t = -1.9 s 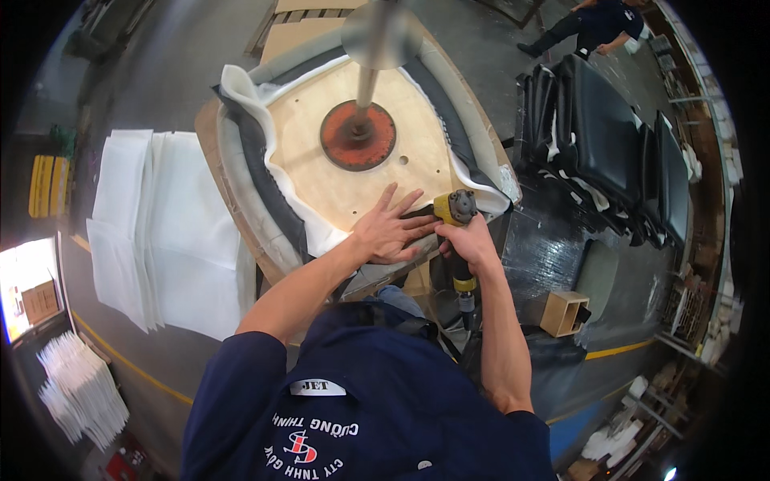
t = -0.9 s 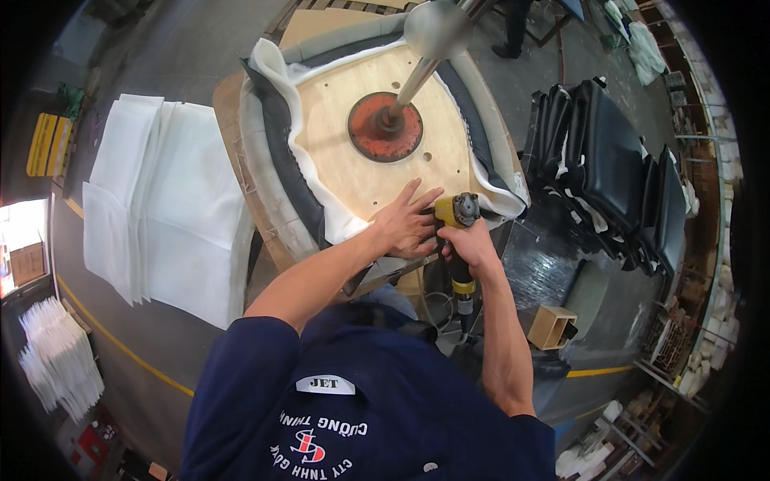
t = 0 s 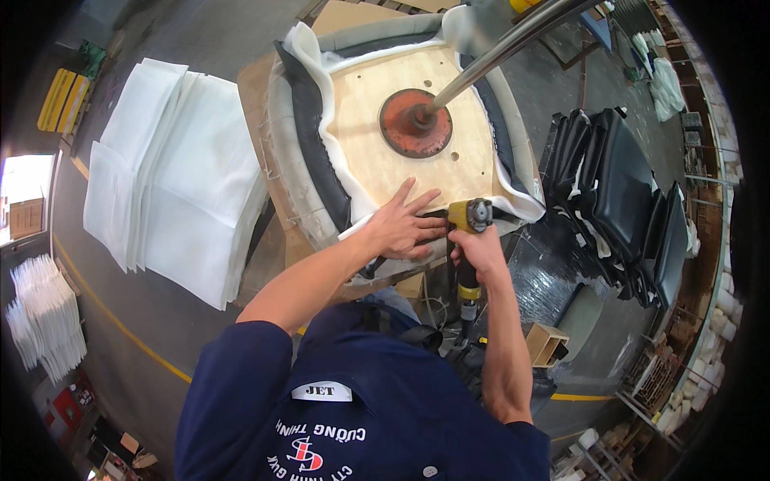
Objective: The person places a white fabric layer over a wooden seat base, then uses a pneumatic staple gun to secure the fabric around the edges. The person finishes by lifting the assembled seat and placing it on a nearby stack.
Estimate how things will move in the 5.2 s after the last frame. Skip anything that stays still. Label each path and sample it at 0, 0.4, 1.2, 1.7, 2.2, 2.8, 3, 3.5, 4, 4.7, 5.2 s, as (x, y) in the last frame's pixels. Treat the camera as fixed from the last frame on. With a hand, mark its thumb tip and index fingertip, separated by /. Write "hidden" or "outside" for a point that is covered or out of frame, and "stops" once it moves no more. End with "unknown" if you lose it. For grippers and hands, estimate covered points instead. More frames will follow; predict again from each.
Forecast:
plywood seat with white padding and black cover: (409, 138) (406, 135) (410, 136) (409, 136) (412, 133) (418, 130) (398, 122) (371, 129) (354, 124) (403, 132) (403, 130)
yellow pneumatic staple gun: (468, 228) (461, 227) (463, 234) (456, 228) (440, 234) (464, 320) (458, 310) (505, 303) (514, 285) stops
gray padded seat mold on swivel board: (397, 150) (397, 150) (397, 150) (397, 150) (397, 150) (417, 149) (412, 144) (405, 154) (387, 146) (404, 152) (397, 146)
left hand: (429, 248)/(443, 228) (430, 247)/(439, 228) (412, 259)/(427, 226) (414, 262)/(428, 229) (409, 265)/(417, 232) (347, 217)/(363, 202) (314, 198)/(325, 179) (326, 270)/(320, 247) (266, 239)/(263, 235) (279, 177)/(280, 150) (282, 158)/(287, 135)
right hand: (451, 233)/(453, 227) (444, 232)/(443, 226) (444, 239)/(442, 230) (438, 234)/(437, 229) (422, 240)/(427, 224) (445, 324)/(463, 293) (445, 326)/(465, 304) (495, 299)/(515, 302) (500, 276)/(516, 280) (496, 203)/(513, 195) (487, 210)/(506, 206)

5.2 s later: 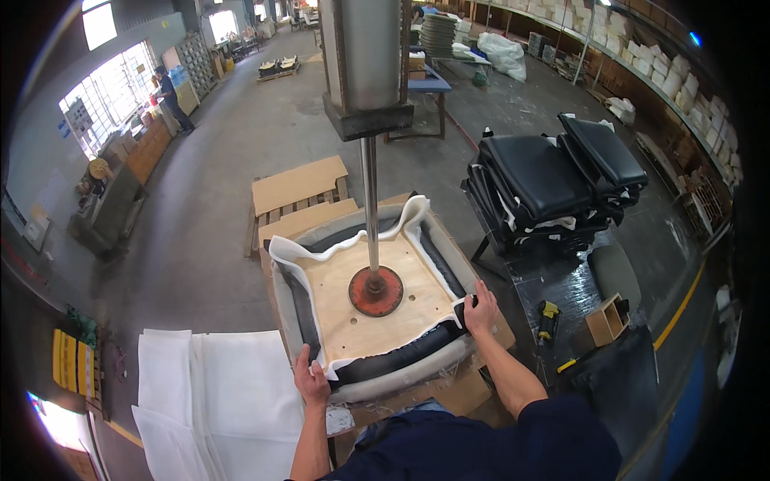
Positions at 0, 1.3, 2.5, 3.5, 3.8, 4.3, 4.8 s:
plywood seat with white padding and black cover: (375, 297) (380, 294) (373, 303) (379, 297) (392, 300) (383, 306) (398, 318)
gray padded seat mold on swivel board: (379, 309) (374, 312) (422, 265) stops
left hand: (314, 363)/(308, 347) (318, 361)/(320, 351) (310, 369)/(314, 369) (286, 362)/(296, 363) (299, 374)/(309, 374) (308, 333)/(291, 338) (312, 337)/(306, 339)
right hand: (468, 296)/(477, 281) (475, 295)/(479, 284) (481, 281)/(478, 268) (488, 277)/(483, 268) (508, 266)/(500, 258) (459, 274)/(460, 270) (491, 286)/(490, 285)

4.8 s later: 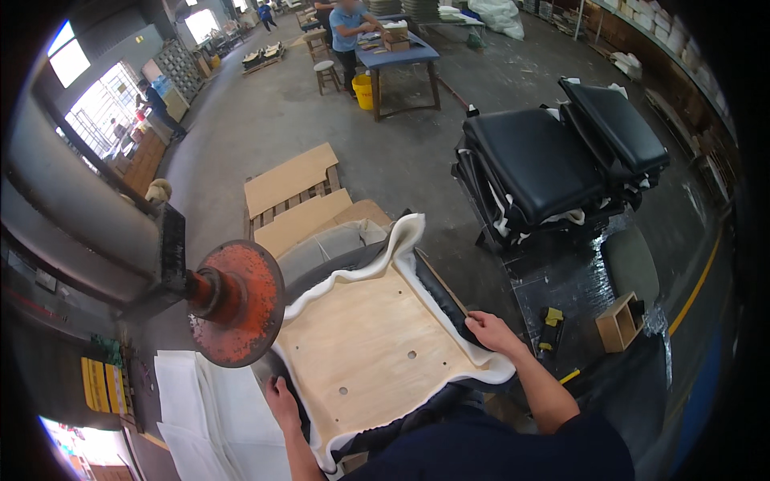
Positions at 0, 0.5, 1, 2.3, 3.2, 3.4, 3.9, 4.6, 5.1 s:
plywood seat with white padding and black cover: (367, 351) (368, 346) (446, 320) (561, 153) stops
gray padded seat mold on swivel board: (343, 307) (343, 307) (343, 307) (343, 307) (371, 336) (365, 338) (385, 345) (412, 362) (433, 372)
black faux leather sheet: (626, 391) (626, 391) (626, 391) (626, 391) (626, 391) (626, 391) (633, 418) (642, 419) (642, 423)
left hand: (279, 378)/(277, 376) (282, 364)/(291, 365) (364, 285)/(364, 287) (426, 333)/(425, 324) (444, 331)/(442, 311) (434, 328)/(429, 311) (438, 325)/(432, 315) stops
right hand: (466, 322)/(469, 314) (460, 323)/(464, 318) (529, 341)/(526, 333) (566, 254)/(565, 253) (579, 413)/(596, 403) (589, 409)/(597, 401) (600, 408)/(600, 407) (624, 415)/(625, 409) (622, 420)/(624, 415)

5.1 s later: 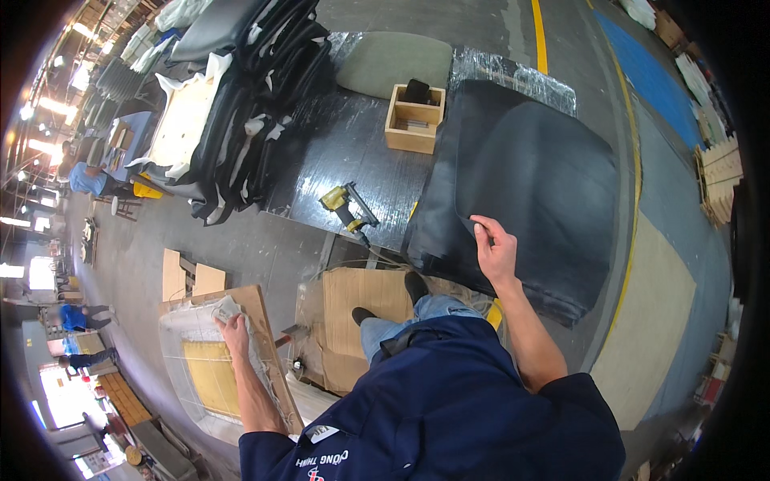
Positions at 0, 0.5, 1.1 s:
gray padded seat mold on swivel board: (220, 369) (225, 346) (225, 346)
black faux leather sheet: (534, 192) (519, 202) (522, 214)
left hand: (240, 315)/(238, 312) (439, 209)/(452, 220) (438, 215)/(440, 211)
right hand: (478, 227)/(475, 218) (519, 321)/(511, 316) (605, 365)/(601, 358)

